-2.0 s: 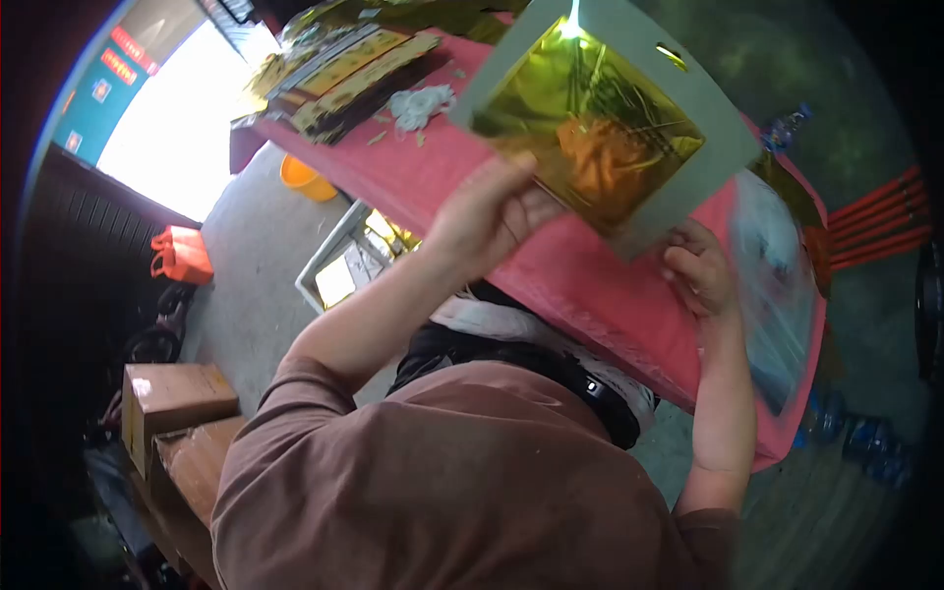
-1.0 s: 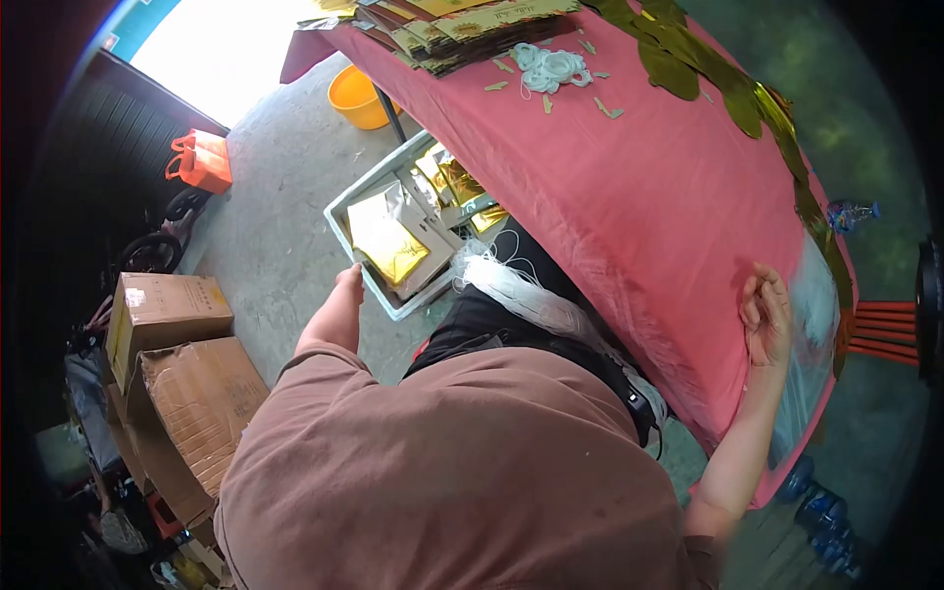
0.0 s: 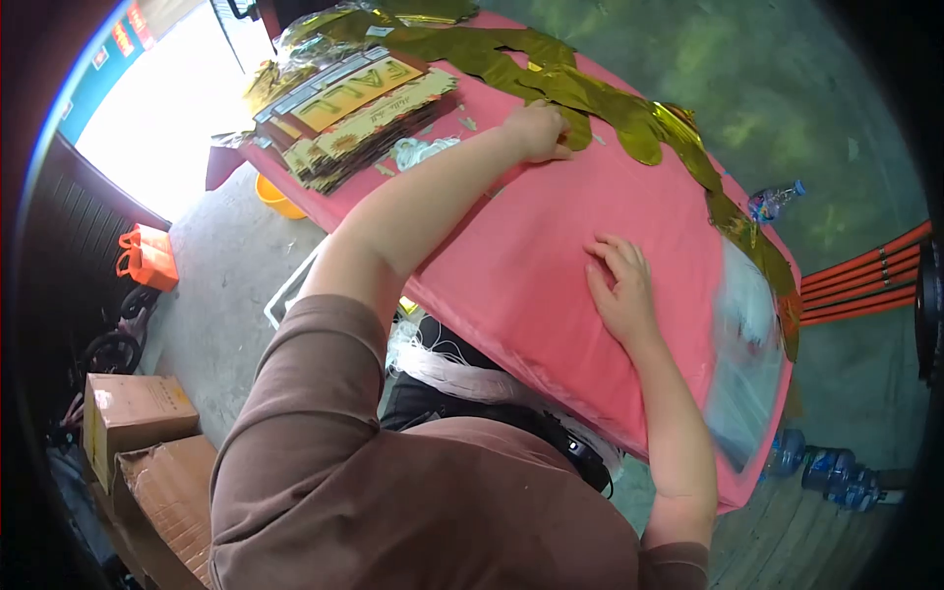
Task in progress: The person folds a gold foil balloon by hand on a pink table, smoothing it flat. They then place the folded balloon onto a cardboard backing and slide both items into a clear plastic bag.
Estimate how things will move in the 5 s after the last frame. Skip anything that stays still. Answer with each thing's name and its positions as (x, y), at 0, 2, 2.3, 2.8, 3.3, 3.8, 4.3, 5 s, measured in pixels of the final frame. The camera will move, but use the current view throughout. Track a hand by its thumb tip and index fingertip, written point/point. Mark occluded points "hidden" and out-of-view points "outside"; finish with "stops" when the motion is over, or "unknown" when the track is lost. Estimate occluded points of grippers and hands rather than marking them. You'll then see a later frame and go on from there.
gold foil letter A balloon: (543, 86) (556, 33) (540, 68) (576, 135) (593, 176) (645, 235) (648, 274) (589, 267)
left hand: (569, 150)/(558, 134) (707, 23)/(697, 10) (618, 181)/(622, 164) (573, 101)/(561, 86) (526, 55)/(512, 24) (578, 105)/(578, 90) (560, 137)/(549, 124) (547, 145)/(508, 189)
right hand: (595, 268)/(594, 247) (555, 153)/(563, 132) (614, 141)/(609, 131) (616, 183)/(632, 143) (658, 284)/(652, 244) (699, 363)/(701, 324) (701, 396)/(705, 353) (701, 365)/(707, 331)

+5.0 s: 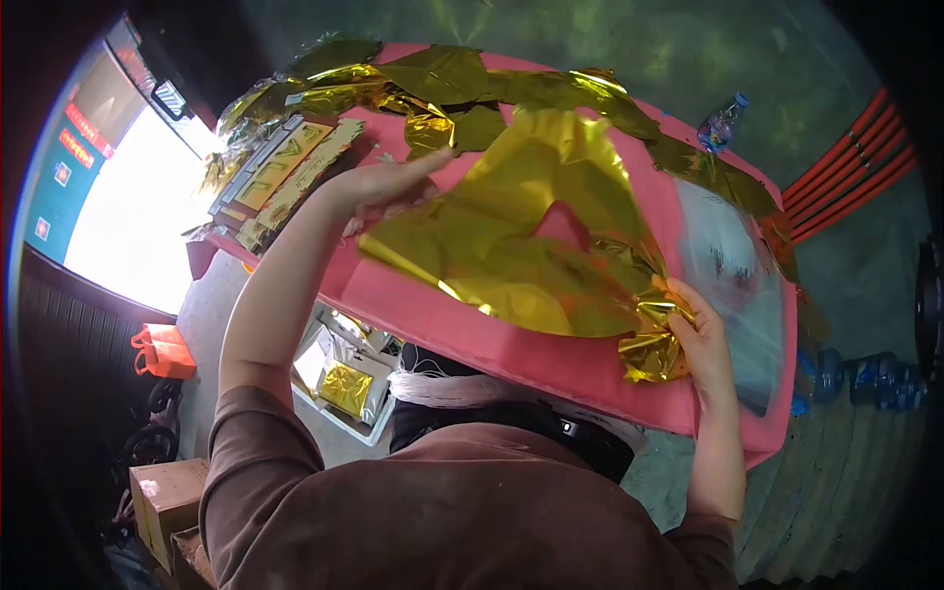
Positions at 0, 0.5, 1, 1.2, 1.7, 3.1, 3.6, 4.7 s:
gold foil letter A balloon: (531, 254) (521, 280) (532, 260) (534, 280) (540, 241) (510, 257) stops
gold foil letter F balloon: (553, 90) (553, 90) (553, 90) (553, 90) (553, 90) (526, 93) (572, 150) (555, 229)
left hand: (440, 156)/(425, 208) (433, 228)/(419, 223) (452, 203)/(437, 203) (454, 218)/(443, 216) (426, 213)/(425, 190) (516, 190)/(515, 172) (501, 156)/(488, 106) (495, 330)/(498, 303)
right hand: (673, 316)/(670, 279) (671, 336)/(662, 300) (668, 334)/(665, 304) (677, 313)/(685, 281) (587, 261)/(595, 221) (587, 105)/(591, 107) (641, 180)/(634, 179) (648, 284)/(635, 277)

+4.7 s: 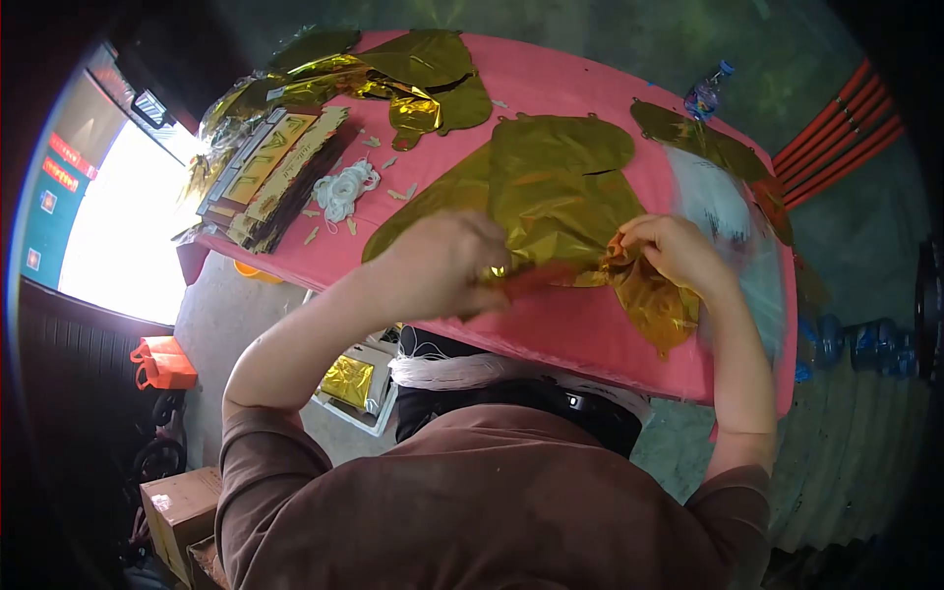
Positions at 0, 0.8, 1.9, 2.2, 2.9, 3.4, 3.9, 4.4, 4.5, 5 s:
gold foil letter F balloon: (549, 199) (537, 227) stops
gold foil letter L balloon: (711, 147) (711, 147) (711, 147) (711, 147) (711, 147) (718, 140) (721, 144) (718, 142) (718, 143) (701, 132)
left hand: (496, 302)/(497, 274) (500, 160)/(497, 127) (487, 172)/(492, 141) (488, 164)/(494, 137) (524, 158)/(524, 142) stops
right hand: (646, 249)/(632, 243) (548, 207)/(547, 165) (522, 215)/(523, 170) (519, 218)/(522, 174) (553, 161)/(549, 152) (640, 126)/(648, 126) (658, 116)/(665, 121) (641, 121)/(648, 125) (642, 120)/(647, 123) (672, 103)/(677, 106)

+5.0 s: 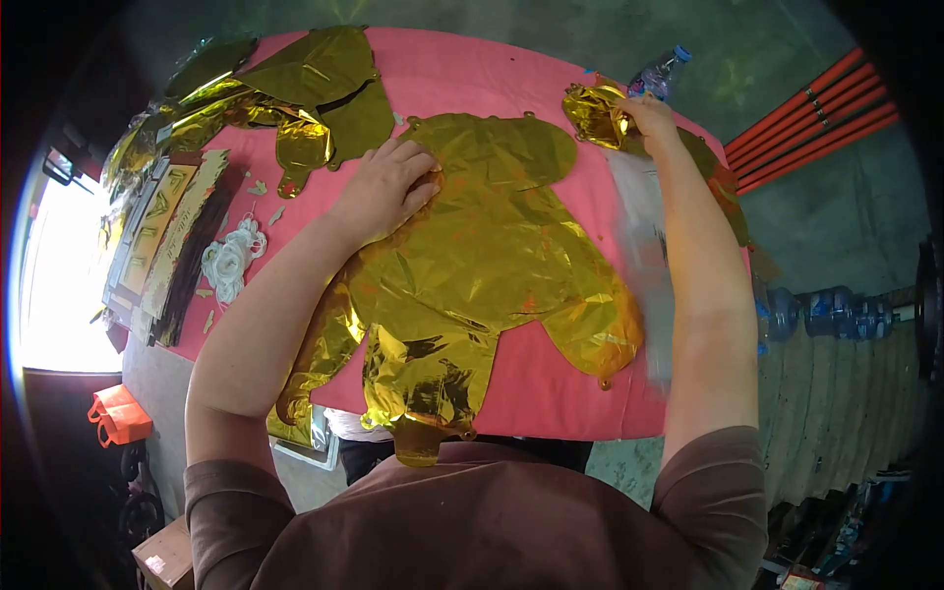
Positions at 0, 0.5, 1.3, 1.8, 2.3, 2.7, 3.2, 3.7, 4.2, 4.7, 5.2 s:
gold foil letter L balloon: (649, 130) (700, 135) (853, 177) (539, 5) (398, 322) (412, 324) (450, 304) (443, 309) (433, 315) (421, 322) (409, 327)
left hand: (432, 189)/(433, 167) (430, 190)/(433, 168) (431, 187)/(431, 170) (434, 189)/(431, 170) (432, 183)/(437, 157) (417, 182)/(425, 148) (410, 186)/(416, 171) (393, 251)/(400, 225) (390, 276)/(395, 240) (386, 274)/(394, 241) (383, 270)/(387, 244)
right hand: (615, 97)/(620, 100) (721, 128)/(730, 138) unknown

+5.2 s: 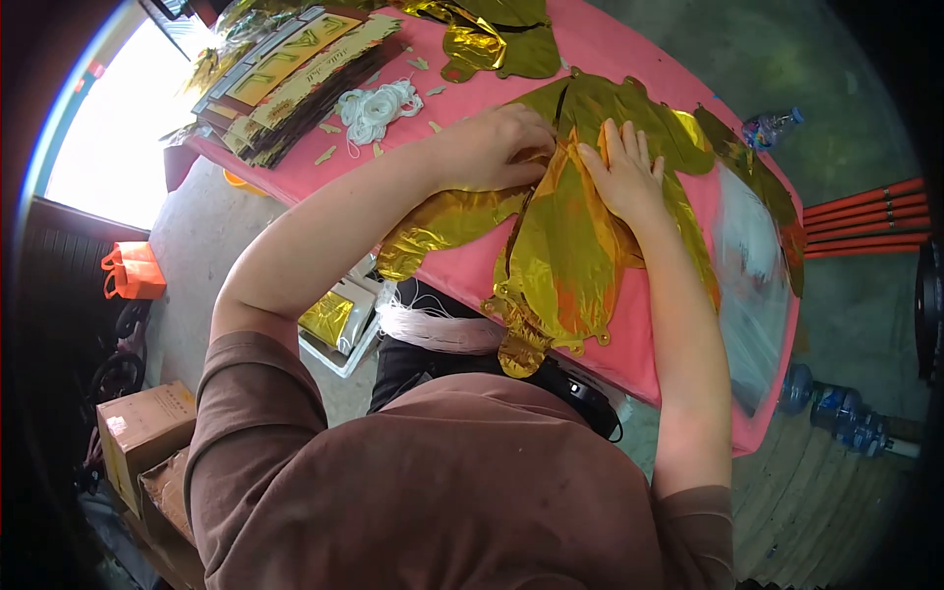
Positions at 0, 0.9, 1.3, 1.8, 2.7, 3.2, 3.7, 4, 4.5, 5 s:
gold foil letter A balloon: (472, 209) (472, 209) (472, 209) (472, 209) (689, 232) (602, 206) (589, 204) (567, 200) stops
gold foil letter F balloon: (519, 313) (519, 313) (519, 313) (519, 313) (537, 320) (570, 233) (580, 225) (558, 219) stops
gold foil letter L balloon: (569, 218) (562, 215) (560, 219) (559, 222) (566, 227) (542, 255) (539, 275) (528, 279) stops
left hand: (537, 171)/(548, 152) (534, 147)/(541, 133) (615, 124)/(617, 119) (640, 130)/(642, 124) (639, 144)/(647, 124) (627, 139)/(643, 124) (616, 125)/(625, 118) (613, 125)/(617, 121) (617, 122)/(617, 120) (623, 125)/(622, 122)

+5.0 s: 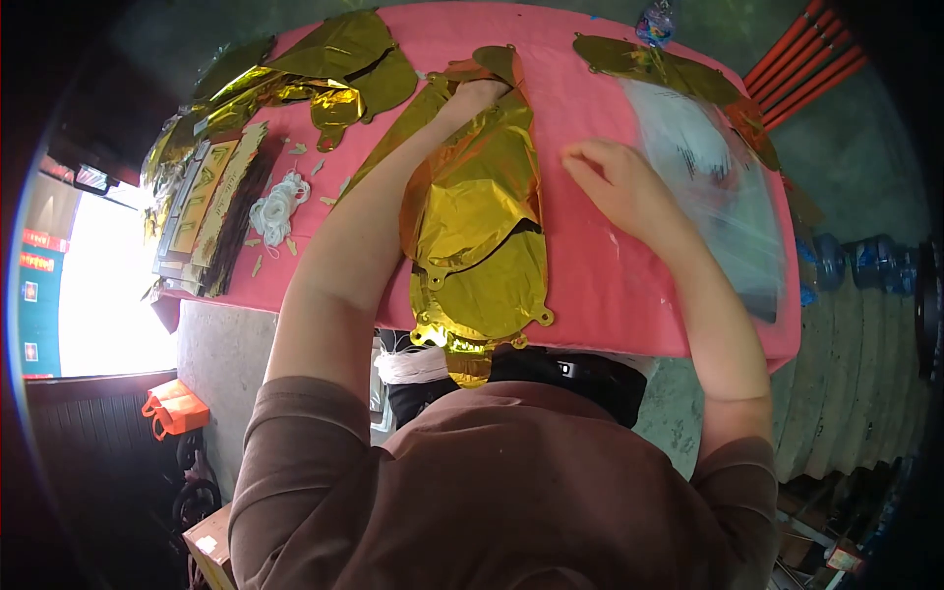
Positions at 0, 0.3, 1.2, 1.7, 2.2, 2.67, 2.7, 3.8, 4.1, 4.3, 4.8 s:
gold foil letter A balloon: (476, 196) (466, 203) (463, 211) (452, 200) (456, 200) (456, 206) (456, 207) (465, 202) (437, 216) (433, 213) (427, 205)
left hand: (503, 97)/(505, 94) (502, 98)/(503, 95) (509, 105)/(498, 99) (445, 40)/(448, 37) (513, 80)/(520, 72) (515, 92)/(515, 74) (515, 92)/(515, 74) (509, 66)/(503, 51) (439, 84)/(430, 76) (382, 158)/(368, 149) (375, 176)/(359, 169)
right hand: (571, 187)/(563, 170) (509, 168)/(522, 120) (495, 188)/(517, 131) unknown

